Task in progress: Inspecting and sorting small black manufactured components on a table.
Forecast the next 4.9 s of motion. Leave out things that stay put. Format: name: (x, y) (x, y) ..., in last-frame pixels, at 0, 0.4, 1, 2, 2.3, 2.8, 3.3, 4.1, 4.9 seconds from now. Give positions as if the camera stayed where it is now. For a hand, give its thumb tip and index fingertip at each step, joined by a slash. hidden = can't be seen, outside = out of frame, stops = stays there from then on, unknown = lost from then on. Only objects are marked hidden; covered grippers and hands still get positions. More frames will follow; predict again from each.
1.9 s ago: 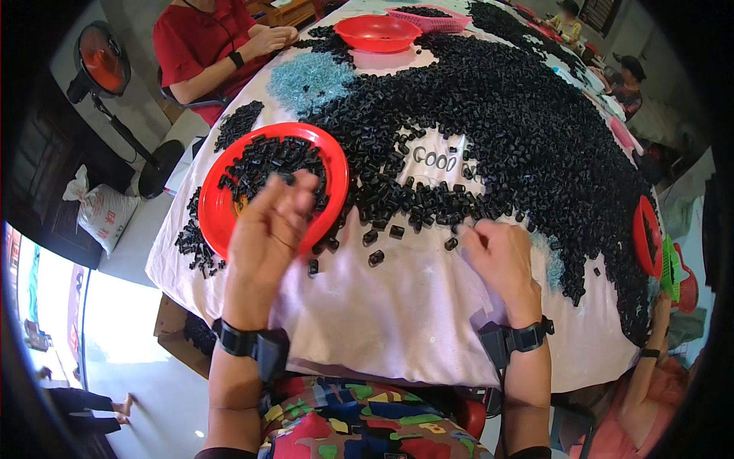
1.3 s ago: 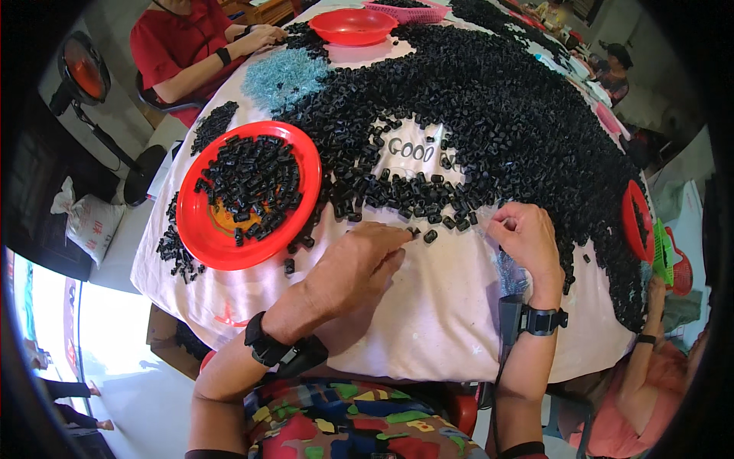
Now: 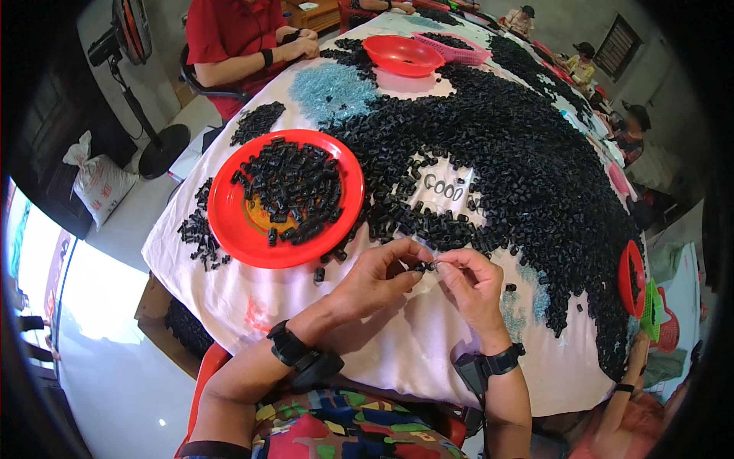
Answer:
left hand: (419, 279)/(426, 259) (422, 282)/(425, 260) (417, 272)/(423, 255) (421, 276)/(428, 263) (420, 272)/(427, 260) (420, 273)/(424, 261) (421, 273)/(423, 266) (416, 267)/(418, 263) (423, 261)/(426, 268)
right hand: (440, 267)/(437, 260) (437, 268)/(434, 259) (440, 269)/(434, 257) (434, 267)/(428, 256) (435, 269)/(431, 254) (436, 268)/(429, 252) (435, 271)/(431, 257) (428, 269)/(426, 254) (417, 281)/(422, 248)

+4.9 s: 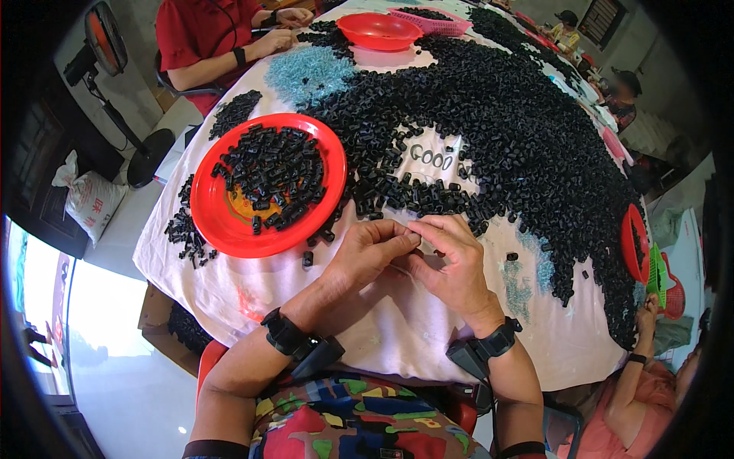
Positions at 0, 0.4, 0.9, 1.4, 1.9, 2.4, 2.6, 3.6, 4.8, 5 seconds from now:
small black plastic casing: (408, 234) (419, 244) (420, 249) (427, 242) (424, 245) hidden hidden hidden hidden hidden
left hand: (414, 236)/(419, 243) (413, 243)/(428, 258) (412, 246)/(427, 262) (418, 242)/(435, 255) (413, 231)/(427, 250) (263, 161)/(292, 156) (328, 178)/(344, 177) (397, 261)/(398, 247) (441, 250)/(434, 252) (441, 243)/(429, 254)
right hand: (411, 258)/(412, 222) (417, 255)/(415, 225) (416, 255)/(412, 231) (417, 253)/(421, 224) (417, 254)/(423, 227) (459, 227)/(467, 238) (494, 216)/(500, 230) (502, 248)/(506, 249) (450, 251)/(449, 247) (451, 249)/(449, 245)

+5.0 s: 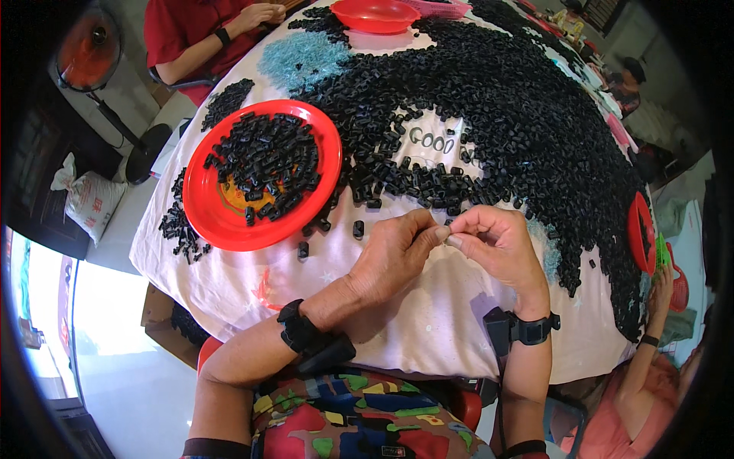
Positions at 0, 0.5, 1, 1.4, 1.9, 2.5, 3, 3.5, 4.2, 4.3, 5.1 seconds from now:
small black plastic casing: hidden hidden hidden hidden hidden (409, 232) (414, 227) (424, 228) (411, 214) (412, 216) (421, 230)
tiny light blue spring: (447, 236) (478, 239) (445, 232) (444, 237) (444, 234) (461, 219) (439, 232) hidden hidden hidden hidden
left hand: (443, 231)/(432, 242) (448, 227)/(431, 254) (440, 223)/(436, 240) (442, 229)/(436, 247) (436, 221)/(439, 239) (417, 242)/(419, 225) (414, 217)/(421, 219) (412, 223)/(427, 227) (399, 215)/(416, 208) (399, 217)/(416, 210) (415, 233)/(425, 225)
right hand: (454, 237)/(453, 233) (483, 241)/(487, 236) (450, 237)/(450, 231) (452, 239)/(451, 230) (452, 236)/(451, 225) (464, 222)/(463, 221) (443, 236)/(443, 231) (438, 232)/(435, 221) (429, 239)/(427, 232) (430, 237)/(427, 229) (436, 230)/(429, 215)

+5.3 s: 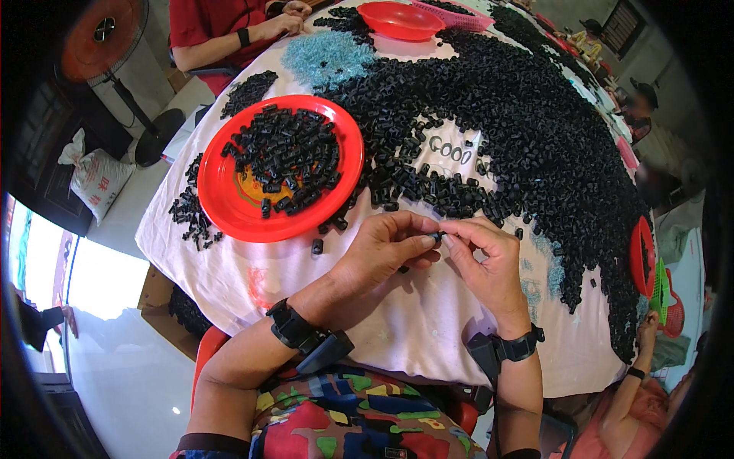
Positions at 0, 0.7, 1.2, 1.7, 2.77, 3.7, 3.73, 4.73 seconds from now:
left hand: (434, 238)/(440, 232) (429, 248)/(430, 242) (435, 236)/(436, 232) (442, 230)/(448, 243) (440, 234)/(454, 249) (435, 230)/(446, 238) (435, 229)/(446, 239) (398, 240)/(398, 222)
right hand: (450, 239)/(443, 224) (448, 245)/(444, 234) (446, 245)/(443, 221) (436, 253)/(439, 214) (439, 249)/(439, 223) (437, 249)/(441, 214) (437, 250)/(441, 215) (512, 233)/(514, 237)

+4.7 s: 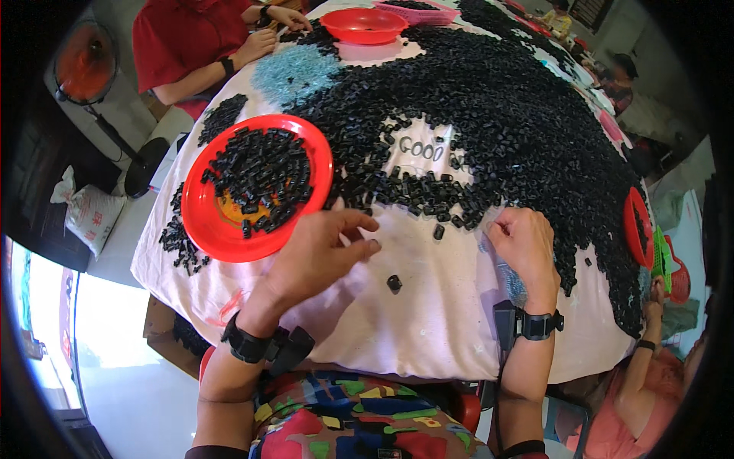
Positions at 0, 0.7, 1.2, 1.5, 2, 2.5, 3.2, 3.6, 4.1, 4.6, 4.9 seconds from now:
small black plastic casing: hidden hidden hidden hidden hidden hidden (392, 234) (406, 235) (406, 236) (385, 216) (376, 209)
tiny light blue spring: hidden (436, 248) (430, 245) (430, 244) (428, 242) (428, 239) (428, 235) (414, 241) hidden hidden hidden
left hand: (374, 245)/(374, 228) (421, 248)/(427, 233) (423, 245)/(423, 246) (419, 235)/(414, 250) (419, 230)/(411, 258) (418, 229)/(414, 256) (395, 242)/(393, 227) (396, 230)/(406, 228) (398, 232)/(411, 234) (370, 216)/(381, 213) (364, 208)/(374, 207)
right hand: (494, 224)/(497, 227) (444, 255)/(443, 250) (435, 248)/(436, 248) (439, 240)/(441, 242) (434, 248)/(435, 246) (445, 251)/(448, 241) (435, 238)/(436, 236) (422, 248)/(423, 239) (426, 241)/(416, 225) (443, 227)/(437, 212) (449, 225)/(444, 214)

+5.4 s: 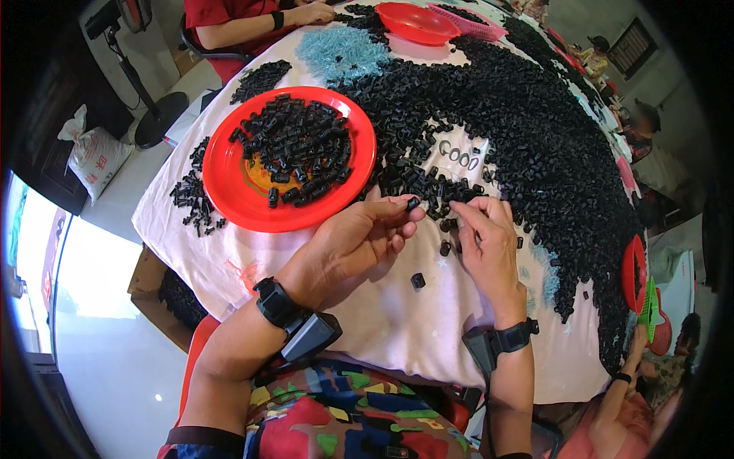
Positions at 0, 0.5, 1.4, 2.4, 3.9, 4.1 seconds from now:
small black plastic casing: (413, 204) (414, 206) (432, 232) stops
left hand: (400, 201)/(409, 201) (403, 202)/(413, 206) (425, 226)/(437, 226) (433, 230)/(442, 227) (438, 233)/(441, 240) (439, 231)/(442, 238)
right hand: (462, 226)/(454, 205) (447, 232)/(444, 225) (450, 230)/(444, 216) (450, 234)/(449, 219) (436, 253)/(443, 221) (433, 251)/(440, 217)

